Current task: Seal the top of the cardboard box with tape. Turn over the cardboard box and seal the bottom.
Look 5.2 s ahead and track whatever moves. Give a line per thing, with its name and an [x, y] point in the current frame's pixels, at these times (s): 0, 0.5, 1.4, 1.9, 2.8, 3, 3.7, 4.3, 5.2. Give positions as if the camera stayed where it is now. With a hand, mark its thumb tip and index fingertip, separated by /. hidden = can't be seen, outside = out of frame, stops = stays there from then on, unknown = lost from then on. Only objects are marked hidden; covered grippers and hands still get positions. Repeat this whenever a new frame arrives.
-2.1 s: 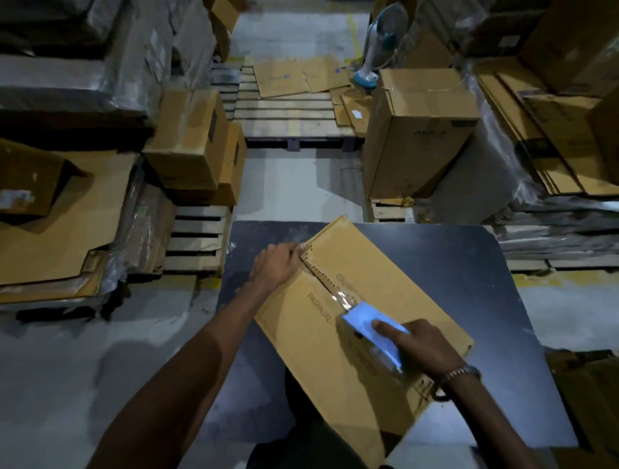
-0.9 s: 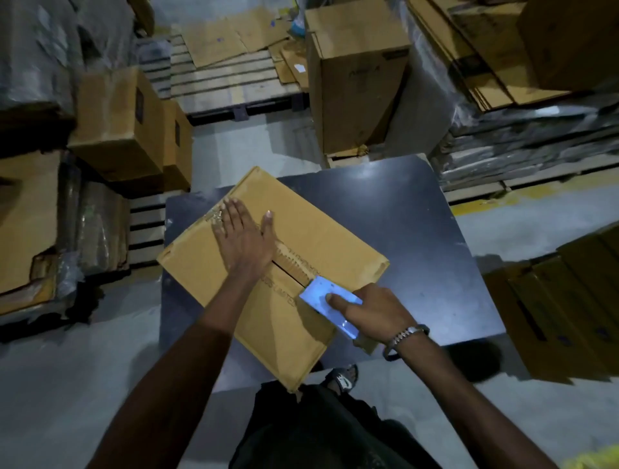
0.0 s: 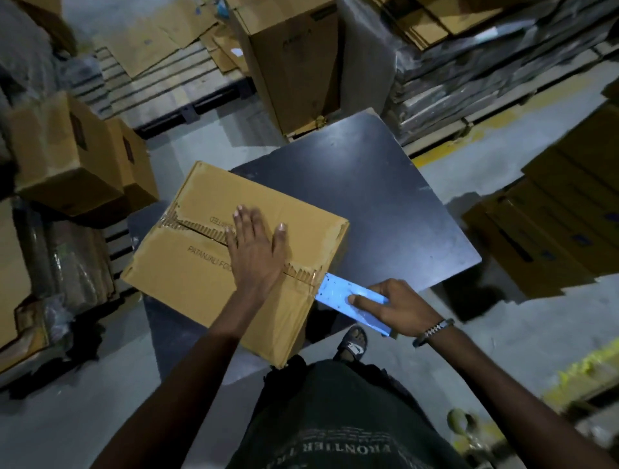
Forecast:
brown Patanjali cardboard box: [237, 256] [240, 236] [238, 215] [236, 228] [226, 234] [223, 233] [198, 234] [200, 232] [237, 244]
blue tape dispenser with tape roll: [352, 303] [346, 289] [334, 273] [388, 246] [384, 254] [384, 254] [384, 254] [384, 254] [378, 243]
left hand: [277, 225]/[251, 211] [309, 282]/[308, 234] [305, 258]/[302, 215] [309, 257]/[303, 216] [286, 253]/[282, 230] [294, 259]/[288, 229] [193, 235]/[178, 212] [128, 209]/[137, 235] [275, 197]/[261, 179]
right hand: [350, 299]/[385, 311] [347, 285]/[379, 300] [330, 264]/[351, 277] [376, 252]/[389, 261] [308, 236]/[317, 231] [323, 232]/[316, 233] [292, 229]/[302, 240] [255, 225]/[291, 206] [370, 245]/[375, 259]

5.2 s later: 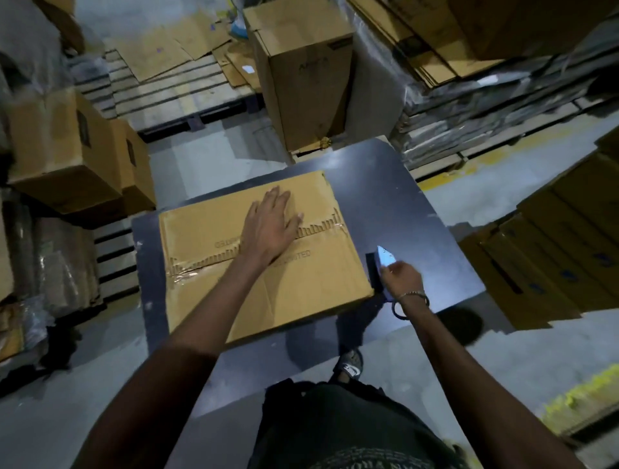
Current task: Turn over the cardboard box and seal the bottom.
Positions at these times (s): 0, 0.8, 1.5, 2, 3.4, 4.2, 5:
brown Patanjali cardboard box: [261, 256] [261, 280] stops
blue tape dispenser with tape roll: [389, 265] [393, 224] [354, 226] [335, 219] [356, 252] [369, 289] [384, 333]
left hand: [300, 213]/[285, 194] [299, 210]/[274, 192] [322, 199]/[328, 206] [307, 164]/[310, 175] [320, 176]/[314, 181] [355, 189]/[338, 183] [388, 243]/[366, 225]
right hand: [385, 266]/[388, 281] [404, 226]/[390, 223] [362, 215]/[356, 227] [333, 197]/[337, 221] [349, 222]/[365, 255] [368, 268]/[387, 295] [393, 326]/[410, 364]

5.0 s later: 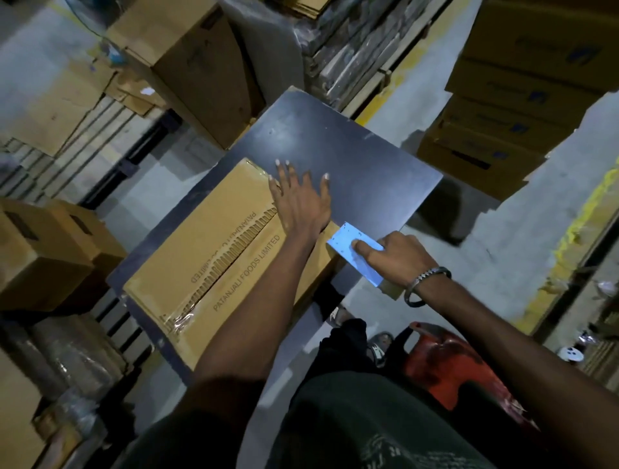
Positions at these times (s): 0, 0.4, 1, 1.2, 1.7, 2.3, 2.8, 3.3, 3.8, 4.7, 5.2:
blue tape dispenser with tape roll: [359, 254] [374, 268] [368, 270] [360, 278] [373, 213] [359, 210] [358, 216] stops
left hand: [325, 176]/[303, 172] [326, 176]/[305, 173] [328, 173]/[310, 183] [329, 172]/[311, 183] [321, 178]/[295, 158] [318, 209]/[286, 186] [293, 219]/[290, 190] [289, 209]/[285, 187] [262, 205]/[244, 191] [246, 199]/[205, 194] [225, 212]/[190, 204]
right hand: [357, 242]/[385, 265] [372, 252]/[401, 279] [368, 255]/[387, 279] [358, 265]/[376, 281] [369, 214]/[383, 224] [356, 206]/[361, 210] [317, 231]/[314, 205] [307, 204]/[307, 199] [267, 185]/[274, 170] [232, 137]/[249, 156] [236, 151]/[247, 167]

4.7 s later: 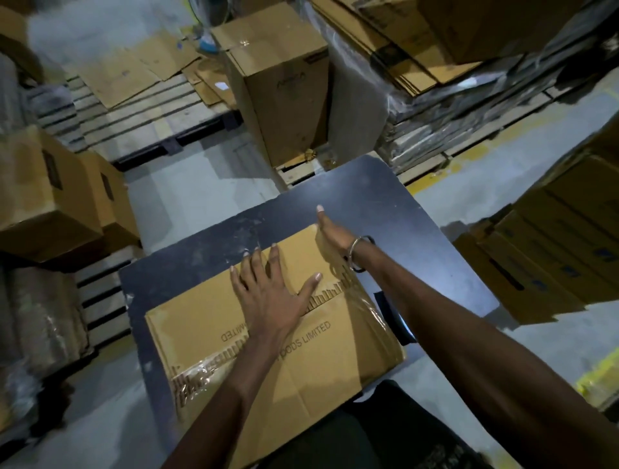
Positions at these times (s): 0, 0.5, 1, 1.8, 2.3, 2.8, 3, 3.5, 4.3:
brown Patanjali cardboard box: [274, 340] [274, 340] [266, 319] [286, 294] [275, 296] [267, 297] stops
blue tape dispenser with tape roll: [397, 317] [397, 317] [397, 317] [403, 305] [415, 290] [287, 307] [251, 315] [230, 331] [245, 323]
left hand: [315, 273]/[271, 246] [289, 280]/[254, 254] [249, 338]/[204, 323] [289, 332]/[247, 317] [287, 335]/[248, 318] [228, 286]/[255, 296] [208, 308]/[225, 304] [186, 344]/[205, 322] [170, 326]/[186, 310]
right hand: [321, 202]/[322, 217] [323, 221]/[321, 233] [307, 255]/[321, 228] [391, 317]/[406, 325] [416, 297]/[426, 309] [280, 314]/[298, 322] [236, 319]/[259, 325] [205, 334]/[233, 339] [216, 312]/[218, 320]

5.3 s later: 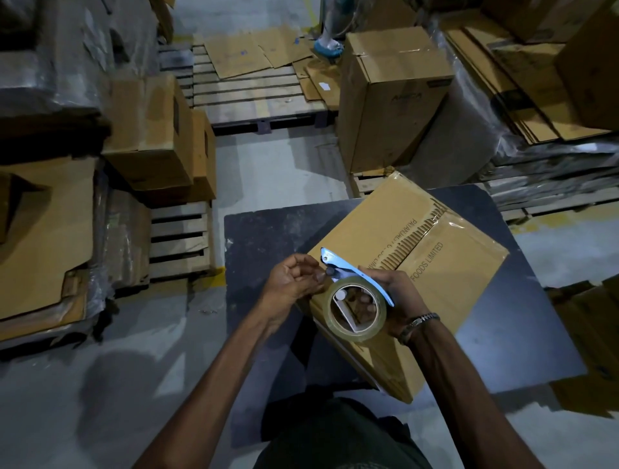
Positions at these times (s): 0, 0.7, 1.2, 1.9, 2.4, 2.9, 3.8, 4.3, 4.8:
blue tape dispenser with tape roll: [356, 292] [348, 293] [352, 310] [328, 307] [323, 308] [315, 301] [348, 336] [358, 345] [400, 378]
left hand: [325, 279]/[317, 264] [310, 293]/[325, 283] [307, 297]/[312, 299] [290, 281]/[294, 276] [274, 280]/[279, 277] [280, 278]/[285, 274] [292, 266]/[290, 266] [332, 244]/[312, 252] [350, 263]/[314, 243]
right hand: [358, 271]/[350, 283] [351, 276]/[362, 288] [360, 291]/[376, 303] [337, 296]/[352, 310] [328, 291]/[358, 311] [316, 285]/[345, 305] [342, 317]/[376, 349] [350, 318]/[372, 345] [388, 349]/[410, 371]

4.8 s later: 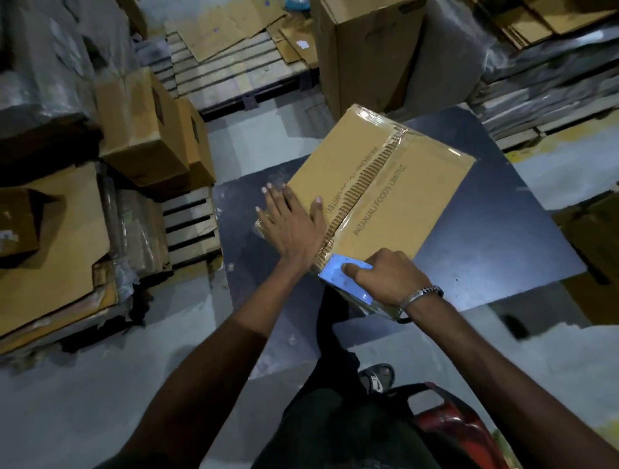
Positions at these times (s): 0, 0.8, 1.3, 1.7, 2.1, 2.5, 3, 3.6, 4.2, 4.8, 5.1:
blue tape dispenser with tape roll: [350, 280] [413, 330] [436, 345] [418, 335] [430, 337] [483, 271] [486, 254] stops
left hand: [313, 198]/[279, 188] [347, 219]/[312, 200] [383, 240]/[350, 213] [382, 238]/[350, 213] [384, 238]/[351, 212] [385, 238]/[351, 212] [384, 239]/[351, 211] [380, 264]/[354, 246] [369, 288]/[327, 284] [314, 240]/[303, 252] [276, 192]/[245, 197]
right hand: [347, 264]/[371, 280] [411, 315]/[442, 343] [437, 329]/[471, 360] [418, 321]/[450, 348] [426, 318]/[431, 336] [479, 266]/[490, 288] [479, 267]/[489, 262] [413, 234]/[418, 224] [404, 238]/[409, 218] [377, 234]/[404, 216] [377, 233]/[403, 217]

